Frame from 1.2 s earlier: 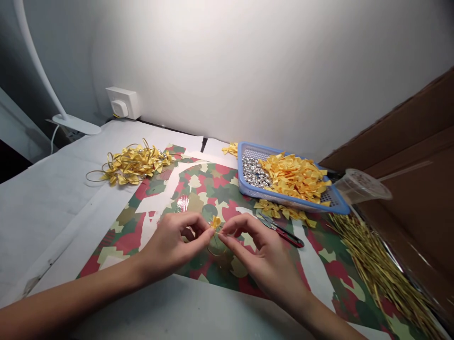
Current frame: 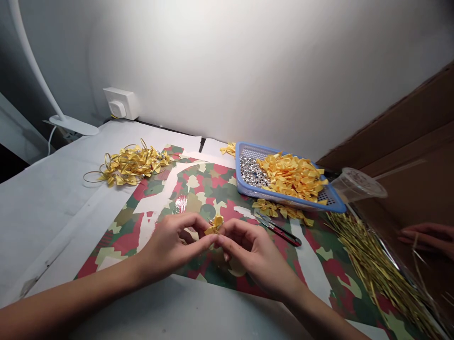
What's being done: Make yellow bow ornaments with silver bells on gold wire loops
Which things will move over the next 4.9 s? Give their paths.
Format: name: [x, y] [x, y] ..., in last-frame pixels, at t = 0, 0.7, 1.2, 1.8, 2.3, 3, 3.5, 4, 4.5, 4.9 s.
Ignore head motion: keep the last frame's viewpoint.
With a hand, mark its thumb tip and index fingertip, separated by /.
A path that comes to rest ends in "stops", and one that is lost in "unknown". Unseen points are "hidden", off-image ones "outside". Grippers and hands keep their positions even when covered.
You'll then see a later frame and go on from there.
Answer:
yellow bow with silver bell on gold wire loop: [216, 226] [214, 231] [214, 245] [215, 246] [219, 241] [217, 233] [216, 233] [215, 238] [215, 245] [217, 238]
left hand: [214, 235]/[209, 240] [216, 238]/[208, 248] [213, 250]/[206, 258] [214, 252]/[205, 261] [215, 250]/[207, 261] [215, 242]/[204, 251] [216, 242]/[207, 251] [212, 247]/[204, 254] stops
right hand: [213, 234]/[220, 245] [227, 232]/[216, 238] [224, 235]/[212, 244] [224, 235]/[215, 247] [231, 238]/[220, 244] [233, 241]/[226, 255] [225, 243]/[224, 253] [229, 243]/[216, 251] [227, 239]/[216, 250] [226, 234]/[224, 245]

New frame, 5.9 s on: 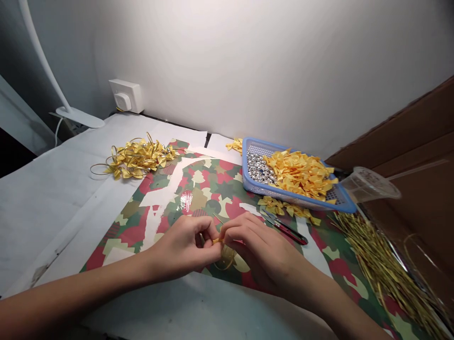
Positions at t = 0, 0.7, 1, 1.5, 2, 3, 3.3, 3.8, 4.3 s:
yellow bow with silver bell on gold wire loop: [220, 242] [223, 238] [223, 244] [224, 243] [223, 234] [209, 229] [210, 225] [213, 221] [213, 218]
left hand: [219, 250]/[212, 250] [220, 252]/[211, 252] [220, 255]/[210, 254] [219, 255]/[210, 256] [218, 246]/[206, 250] [215, 234]/[201, 236] [217, 232]/[202, 234] [219, 230]/[201, 231] [220, 226]/[201, 227]
right hand: [235, 241]/[225, 252] [236, 238]/[229, 247] [233, 236]/[226, 247] [236, 235]/[232, 248] [235, 239]/[236, 247] [211, 222]/[217, 228] [213, 216]/[216, 224] [221, 221]/[221, 227] [216, 210]/[226, 214]

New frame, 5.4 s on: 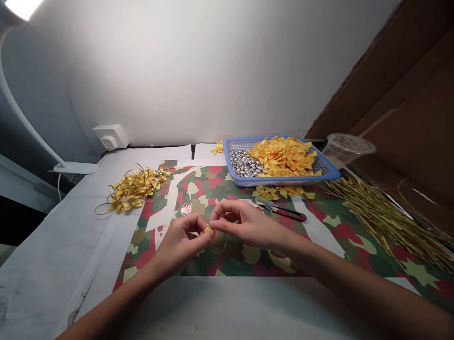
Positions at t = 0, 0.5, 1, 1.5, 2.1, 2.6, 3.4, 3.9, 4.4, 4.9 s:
yellow bow with silver bell on gold wire loop: [209, 230] [211, 226] [212, 232] [212, 228] [214, 238] [213, 227] [211, 215] [212, 221] [211, 226] [210, 226]
left hand: [218, 231]/[206, 240] [214, 233]/[202, 237] [214, 240]/[204, 242] [213, 235]/[202, 240] [212, 248]/[203, 249] [214, 235]/[203, 243] [213, 221]/[206, 230] [216, 224]/[210, 232] stops
right hand: [208, 224]/[215, 230] [222, 225]/[221, 232] [216, 224]/[217, 234] [225, 222]/[223, 232] [236, 233]/[222, 241] [235, 225]/[228, 238] [223, 226]/[216, 239] [218, 217]/[221, 224] [209, 220]/[216, 226] [210, 218]/[216, 228]

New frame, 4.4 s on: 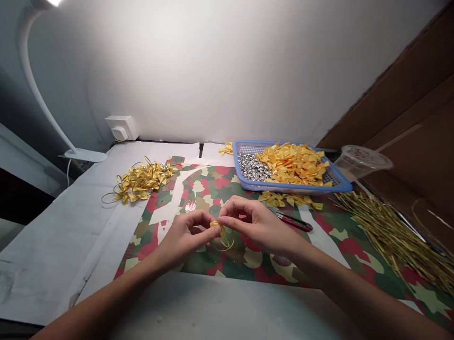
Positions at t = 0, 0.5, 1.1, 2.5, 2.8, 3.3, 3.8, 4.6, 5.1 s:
yellow bow with silver bell on gold wire loop: [216, 225] [215, 224] [221, 226] [229, 260] [226, 260] [229, 261] [228, 256] [215, 232] [216, 236]
left hand: [223, 228]/[216, 234] [224, 225]/[215, 232] [226, 231]/[217, 236] [233, 264]/[223, 266] [234, 265]/[222, 265] [231, 265]/[220, 264] [230, 260]/[219, 260] [226, 235]/[217, 239] [227, 237]/[217, 243]
right hand: [216, 218]/[222, 225] [217, 217]/[222, 227] [225, 214]/[227, 220] [244, 257]/[239, 261] [234, 259]/[234, 273] [247, 240]/[249, 261] [232, 225]/[236, 233] [215, 233]/[212, 229] [223, 238]/[222, 244]

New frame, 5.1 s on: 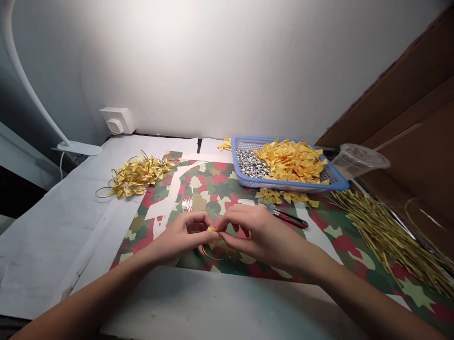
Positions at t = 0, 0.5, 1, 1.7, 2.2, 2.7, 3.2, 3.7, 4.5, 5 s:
yellow bow with silver bell on gold wire loop: [212, 232] [216, 227] [215, 220] [213, 219] [212, 218] [212, 218] [210, 214] [209, 215] [218, 219] [220, 224]
left hand: [223, 233]/[213, 239] [221, 229]/[212, 234] [219, 221]/[209, 218] [218, 219]/[212, 207] [216, 219]/[212, 206] [215, 218]/[213, 204] [213, 216]/[211, 202] [211, 212]/[209, 204] [216, 217]/[220, 207] [222, 224]/[224, 214]
right hand: [219, 234]/[218, 240] [218, 215]/[221, 222] [221, 202]/[227, 207] [238, 182]/[245, 187] [241, 181]/[247, 185] [246, 182]/[249, 188] [240, 190]/[243, 195] [235, 195]/[238, 201] [254, 187]/[257, 193] [260, 188]/[263, 194]

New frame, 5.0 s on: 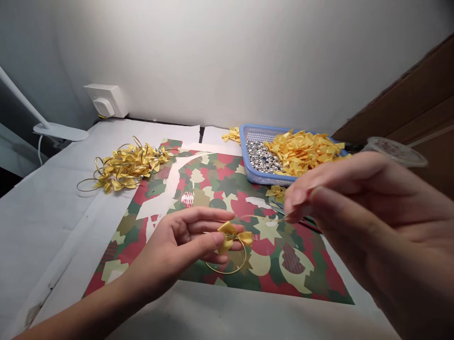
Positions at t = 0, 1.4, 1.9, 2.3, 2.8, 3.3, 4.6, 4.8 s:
yellow bow with silver bell on gold wire loop: [233, 237] [216, 205] [215, 209] [215, 213] [216, 212] [217, 218] stops
left hand: [234, 234]/[234, 219] [204, 206]/[204, 205] [204, 210]/[207, 205] [203, 216]/[209, 213] [211, 218]/[212, 209] [216, 218]/[208, 208] [214, 215]/[209, 210] [204, 208]/[204, 208]
right hand: [305, 190]/[310, 200] [227, 211]/[229, 215] [233, 213]/[227, 221] [231, 221]/[225, 230] [226, 213]/[222, 218] [228, 218]/[232, 226] [226, 218]/[237, 223] [227, 216]/[237, 223]

